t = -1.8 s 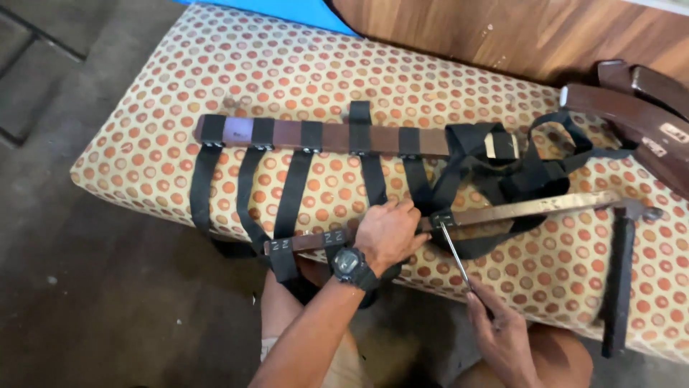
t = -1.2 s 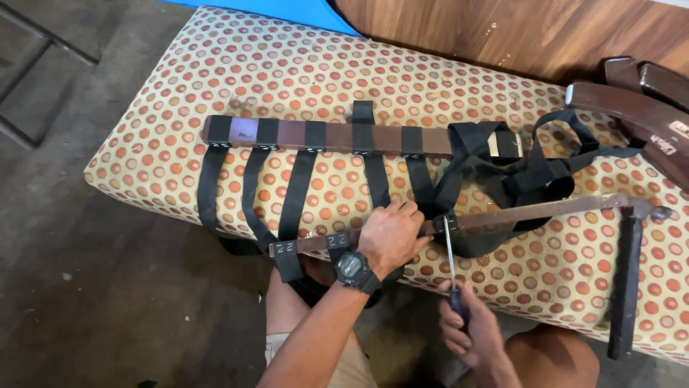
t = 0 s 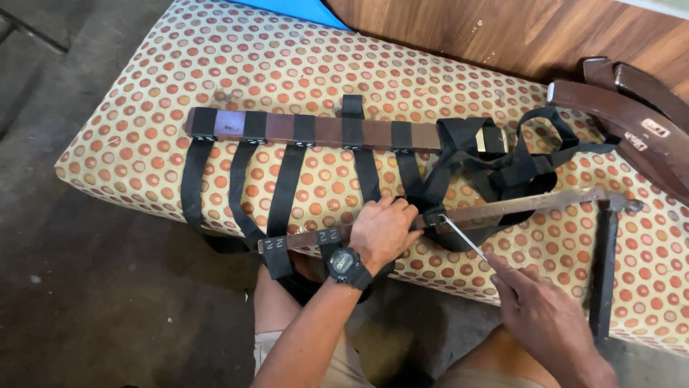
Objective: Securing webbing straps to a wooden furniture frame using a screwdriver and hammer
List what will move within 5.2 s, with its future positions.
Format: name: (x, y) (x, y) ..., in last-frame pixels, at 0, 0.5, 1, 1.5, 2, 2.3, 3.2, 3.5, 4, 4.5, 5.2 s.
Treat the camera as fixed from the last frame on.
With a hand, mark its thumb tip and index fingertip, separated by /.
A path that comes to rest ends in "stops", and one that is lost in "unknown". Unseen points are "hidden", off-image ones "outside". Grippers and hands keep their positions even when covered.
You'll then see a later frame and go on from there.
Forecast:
screwdriver with dark handle: (484, 258) (483, 230) (459, 263) (458, 260) (462, 253) (460, 294) (470, 259) (470, 254) (470, 252) (472, 255) (455, 262)
brown wooden slat with stapled black straps: (436, 218) (437, 214) (435, 213) (433, 215) (434, 212) (432, 210) (433, 213) (432, 214) (432, 214) (433, 214) (427, 207)
right hand: (495, 284)/(488, 252) (530, 270)/(489, 226) (464, 288)/(464, 269) (459, 284)/(462, 260) (468, 263)/(448, 267) (465, 310)/(456, 295) (483, 288)/(472, 254) (489, 288)/(477, 251) (489, 287)/(479, 250) (491, 288)/(479, 251) (463, 275)/(454, 256)

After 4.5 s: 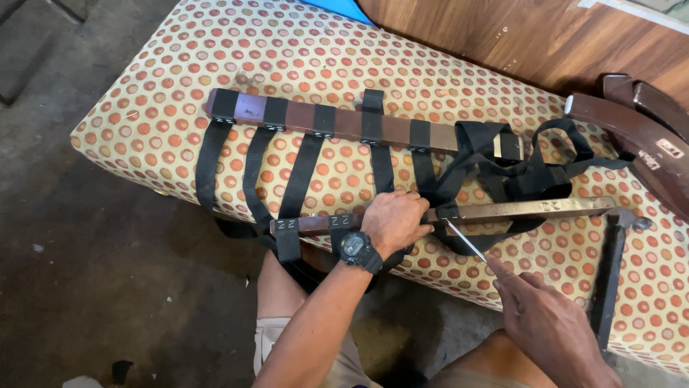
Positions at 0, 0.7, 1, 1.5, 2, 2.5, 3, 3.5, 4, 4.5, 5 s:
screwdriver with dark handle: (482, 258) (463, 263) (464, 262) (465, 257) (454, 258) (453, 265) (461, 261) (457, 282) (487, 262) (495, 256) (495, 252)
left hand: (432, 227)/(420, 216) (429, 223)/(415, 212) (431, 216)/(430, 186) (430, 215)/(430, 205) (432, 218)/(429, 211) (432, 218)/(430, 214) (430, 218)/(430, 214) (433, 220)/(433, 205) (429, 221)/(443, 201) (432, 222)/(436, 193) (432, 221)/(437, 194)
right hand: (499, 291)/(490, 255) (471, 277)/(462, 258) (469, 282)/(464, 261) (465, 277)/(465, 252) (458, 275)/(451, 260) (456, 278)/(446, 265) (460, 280)/(462, 267) (465, 283)/(441, 290) (492, 286)/(491, 254) (504, 283)/(500, 247) (510, 282)/(502, 244)

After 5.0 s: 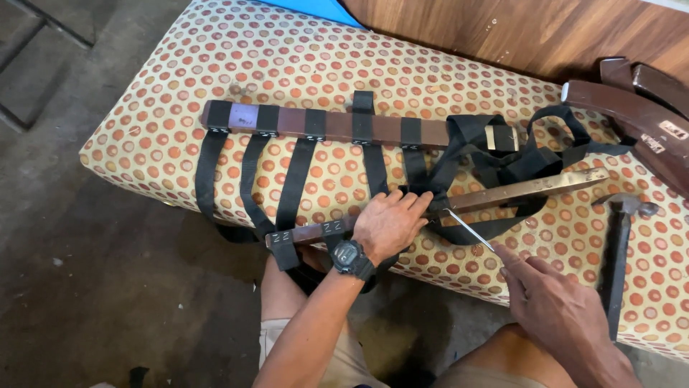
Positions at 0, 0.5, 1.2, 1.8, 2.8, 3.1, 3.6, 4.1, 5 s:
screwdriver with dark handle: (489, 247) (491, 239) (467, 257) (457, 256) (465, 256) (462, 257) (508, 184) (481, 182) (511, 190)
left hand: (426, 219)/(430, 192) (426, 222)/(422, 210) (424, 218)/(438, 188) (426, 216)/(436, 199) (424, 218)/(435, 200) (422, 219)/(437, 200) (448, 223)/(416, 209) (450, 216)/(447, 199) (373, 240)/(365, 217)
right hand: (505, 276)/(497, 239) (525, 278)/(497, 232) (469, 278)/(468, 259) (458, 279)/(461, 255) (466, 271)/(465, 265) (478, 270)/(454, 270) (489, 209)/(493, 185) (469, 205)/(473, 188) (500, 218)/(496, 199)

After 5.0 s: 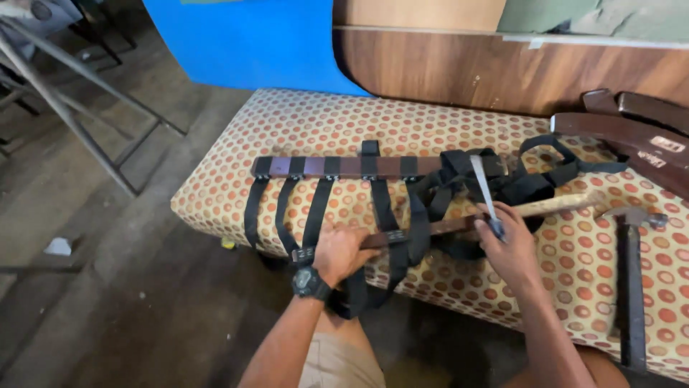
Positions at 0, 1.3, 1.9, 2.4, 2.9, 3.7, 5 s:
screwdriver with dark handle: (488, 200) (508, 227) (510, 346) (498, 317) (474, 294) (461, 269) (447, 267)
brown wooden slat with stapled black straps: (441, 227) (496, 232) (488, 217) (471, 205) (467, 220) stops
left hand: (380, 255)/(373, 236) (397, 274)/(377, 275) (425, 237)/(427, 221) (397, 232)/(400, 214) (405, 243)/(406, 229) (397, 236)/(399, 236) (401, 240)/(401, 236)
right hand: (481, 224)/(479, 211) (496, 251)/(508, 233) (510, 364)/(501, 356) (500, 337)/(492, 323) (478, 317)/(478, 302) (473, 298)/(464, 267) (454, 295)/(451, 272)

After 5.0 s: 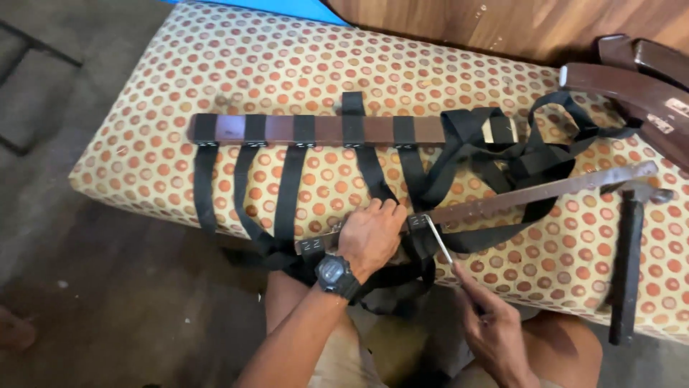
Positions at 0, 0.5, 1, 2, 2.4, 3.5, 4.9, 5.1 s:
screwdriver with dark handle: (451, 262) (464, 256) (444, 253) (441, 263) (442, 270) (468, 262) (456, 266) (458, 257)
right hand: (460, 295)/(456, 268) (482, 299)/(471, 256) (456, 276)/(446, 253) (446, 285)/(445, 256) (443, 277)/(440, 277) (479, 290)/(472, 253) (464, 289)/(461, 264) (471, 284)/(467, 254)

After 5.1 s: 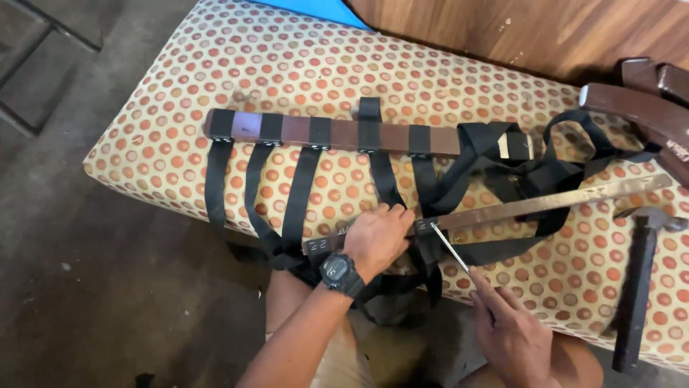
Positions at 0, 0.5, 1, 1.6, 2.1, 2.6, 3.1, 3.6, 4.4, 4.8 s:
screwdriver with dark handle: (466, 269) (451, 286) (458, 267) (477, 271) (479, 258) (477, 279) (466, 277) (466, 278) (460, 275) (470, 309)
right hand: (477, 297)/(475, 268) (456, 290)/(440, 290) (469, 276)/(445, 286) (488, 304)/(484, 267) (516, 300)/(487, 250) (489, 299)/(479, 284) (477, 305)/(474, 277) (474, 297)/(465, 279) (466, 278)/(450, 284) (474, 328)/(469, 307)

